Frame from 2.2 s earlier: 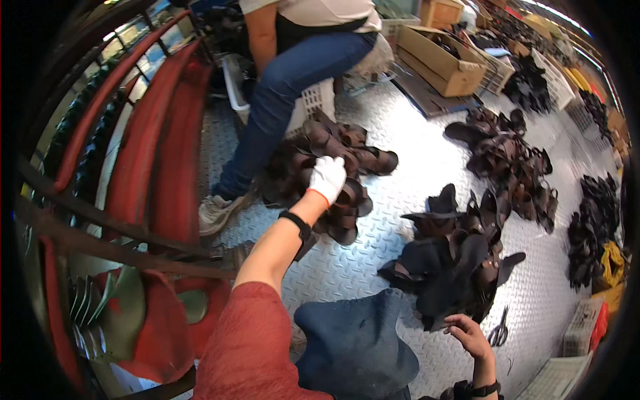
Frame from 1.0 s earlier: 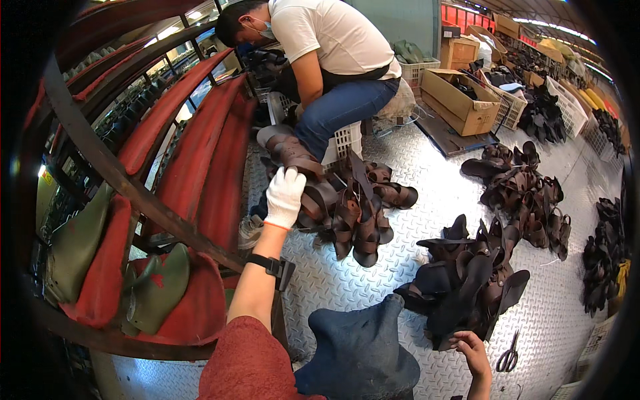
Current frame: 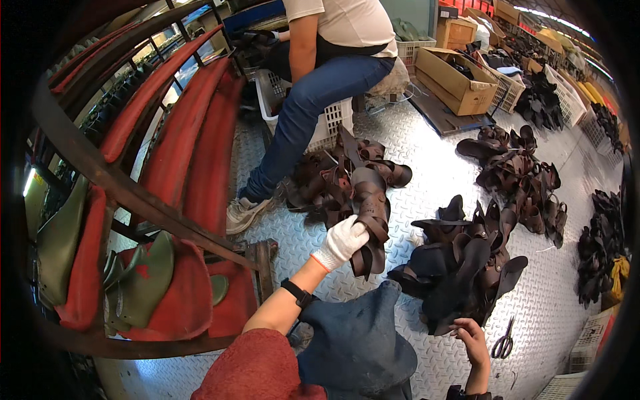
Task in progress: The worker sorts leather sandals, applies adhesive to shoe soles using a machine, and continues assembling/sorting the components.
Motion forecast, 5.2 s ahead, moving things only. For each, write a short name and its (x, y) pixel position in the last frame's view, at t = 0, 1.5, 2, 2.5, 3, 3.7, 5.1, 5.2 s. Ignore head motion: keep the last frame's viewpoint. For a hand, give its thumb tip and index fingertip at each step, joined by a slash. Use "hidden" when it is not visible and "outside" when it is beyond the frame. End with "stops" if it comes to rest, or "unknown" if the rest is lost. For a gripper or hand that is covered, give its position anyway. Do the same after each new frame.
pair of brown leather sandals: (369, 218) (369, 186) (379, 195) (362, 228) (359, 286) stops
perforated brown leather sandal: hidden hidden hidden hidden (363, 143) (376, 158) (411, 217) (410, 218)
left hand: (362, 238)/(364, 234) (367, 204)/(366, 202) (373, 223)/(371, 221) (364, 251)/(362, 251) (368, 230)/(373, 222) (375, 185)/(380, 175) (402, 198)/(404, 197) (400, 199)/(403, 198)
right hand: (458, 331)/(456, 322) (459, 330)/(457, 322) (458, 331)/(456, 322) (455, 334)/(453, 326) (452, 342)/(449, 336) (449, 336)/(447, 330) (424, 212)/(418, 208) (424, 213)/(418, 209)

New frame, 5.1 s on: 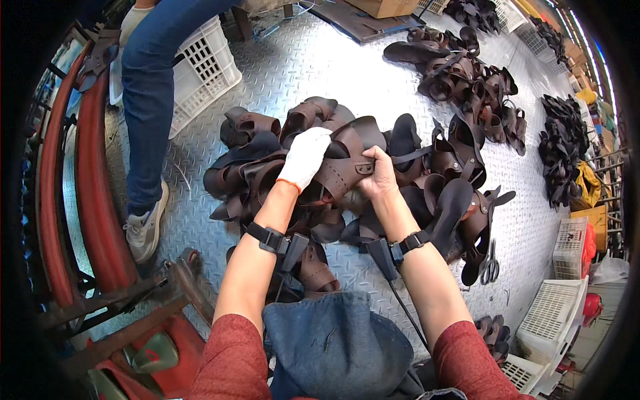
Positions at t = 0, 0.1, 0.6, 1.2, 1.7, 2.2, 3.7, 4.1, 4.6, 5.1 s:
pair of brown leather sandals: (310, 272) (310, 272) (310, 272) (310, 272) (263, 190) (252, 219) (260, 36) (256, 47) (246, 55) (246, 40)
perforated brown leather sandal: (346, 160) (345, 161) (340, 162) (324, 88) stops
left hand: (327, 139)/(329, 135) (324, 139)/(327, 137) (318, 144)/(315, 132) (315, 266)/(289, 239) (269, 187)/(252, 157) (240, 232)/(233, 203) (207, 83)/(232, 20) (222, 87)/(236, 37) (207, 99)/(221, 46) unknown
right hand: (364, 149)/(353, 145) (363, 150)/(353, 145) (358, 150)/(348, 146) (394, 247)/(396, 223) (441, 279)/(442, 259) (503, 309)/(504, 288) (515, 312)/(515, 296) stops

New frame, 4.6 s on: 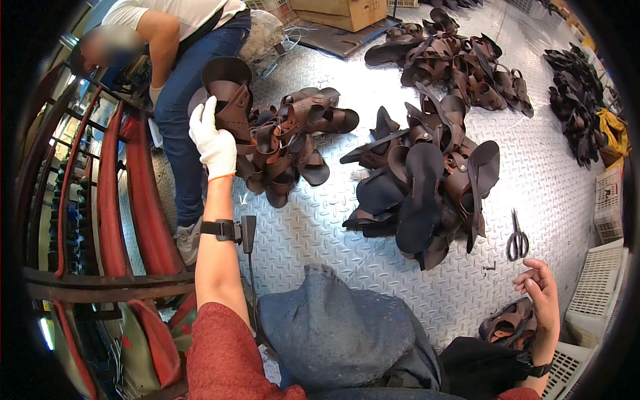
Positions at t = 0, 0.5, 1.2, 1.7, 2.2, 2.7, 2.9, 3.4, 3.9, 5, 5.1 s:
pair of brown leather sandals: (228, 100) (224, 91) (218, 79) (221, 83) (255, 138) (245, 135) stops
bundle of black and brown sandal uppers: (424, 183) (424, 183) (424, 183) (424, 183) (424, 183) (424, 183) (432, 181) (456, 187) (523, 158) (488, 175) (489, 176)
right hand: (526, 282)/(526, 261) (527, 281)/(525, 262) (527, 284)/(527, 264) (526, 285)/(525, 265) (526, 288)/(525, 269) (518, 241)/(513, 221) (458, 199)/(474, 171) (497, 198)/(493, 177) (550, 196)/(546, 184) (506, 252)/(519, 241) (506, 253)/(519, 241)

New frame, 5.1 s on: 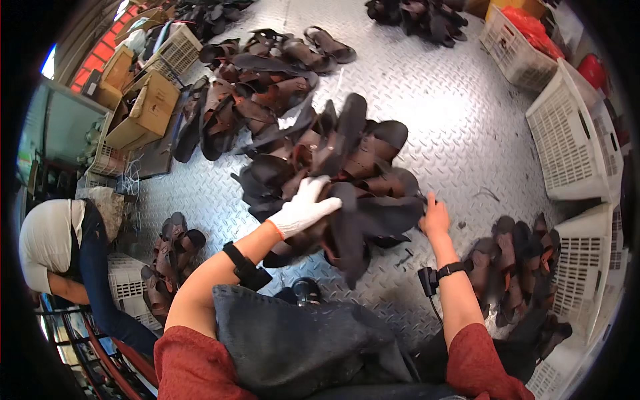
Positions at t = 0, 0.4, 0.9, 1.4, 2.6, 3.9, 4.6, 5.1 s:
bundle of black and brown sandal uppers: (330, 188) (349, 199) (386, 202) (455, 171) hidden hidden hidden hidden
black scissors: (424, 203) (447, 195) (476, 163) (452, 113) (403, 95) hidden hidden hidden
pair of brown sandals with orange lining: hidden hidden hidden hidden (304, 139) (366, 99) (371, 98) (379, 89)
brown sandal with black sole: (270, 66) (270, 66) (270, 66) (270, 66) (270, 66) (270, 66) (291, 73) (333, 83)
left hand: (339, 207)/(327, 179) (378, 203)/(381, 180) (352, 200)/(335, 184) (465, 201)/(470, 177) (275, 161)/(276, 154) (369, 105)/(357, 86) (372, 103)/(370, 92) (360, 107)/(348, 80)
right hand: (426, 217)/(432, 194) (435, 206)/(443, 191) (480, 173)/(481, 157) (464, 132)/(464, 107) (360, 68)/(363, 53) (374, 81)/(357, 89) (300, 66)/(295, 69) (348, 70)/(337, 76)

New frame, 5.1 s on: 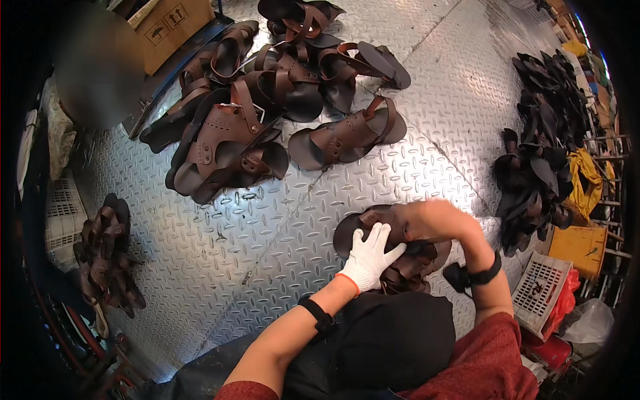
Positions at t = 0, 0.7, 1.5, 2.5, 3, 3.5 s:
brown sandal with black sole: (385, 228) (392, 230) (370, 231) hidden hidden hidden
brown sandal with black sole: (365, 68) (378, 70) (406, 194) hidden hidden hidden
perforated brown leather sandal: (220, 138) (220, 138) (230, 132) (401, 203) hidden hidden
brown sandal with white string: hidden hidden hidden (201, 122) (275, 155) (334, 178)
brown sandal with black sole: (175, 120) (175, 120) (175, 120) (175, 120) (175, 120) (196, 110)
left hand: (378, 282)/(401, 242) (395, 276)/(408, 245) (223, 141)/(201, 125) (419, 235)/(427, 201) (234, 144)/(230, 133) (200, 112)/(189, 100)
right hand: (414, 233)/(398, 216) (398, 78)/(395, 62) (430, 214)/(415, 207) (294, 164)/(288, 96) (340, 164)/(315, 156) (393, 198)/(369, 185)

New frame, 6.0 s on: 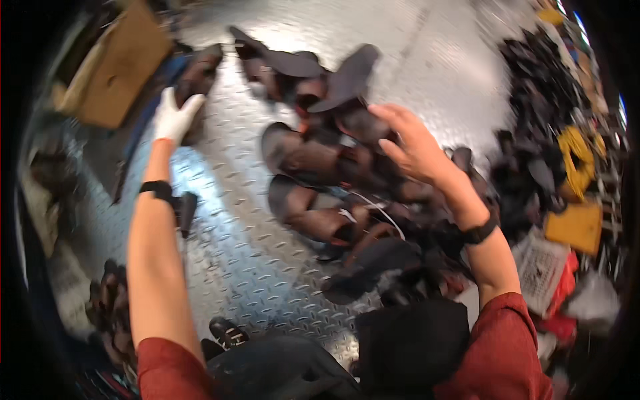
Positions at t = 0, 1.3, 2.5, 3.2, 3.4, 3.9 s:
heap of brown leather sandals: (330, 135) (375, 117) stops
left hand: (198, 95)/(179, 92) (370, 215)/(400, 187) (400, 281)/(419, 277) (348, 84)/(413, 53) unknown
right hand: (386, 142)/(376, 109) (494, 194)/(495, 186) (390, 340)/(392, 319) (482, 164)/(474, 133) (610, 126)/(580, 77) unknown

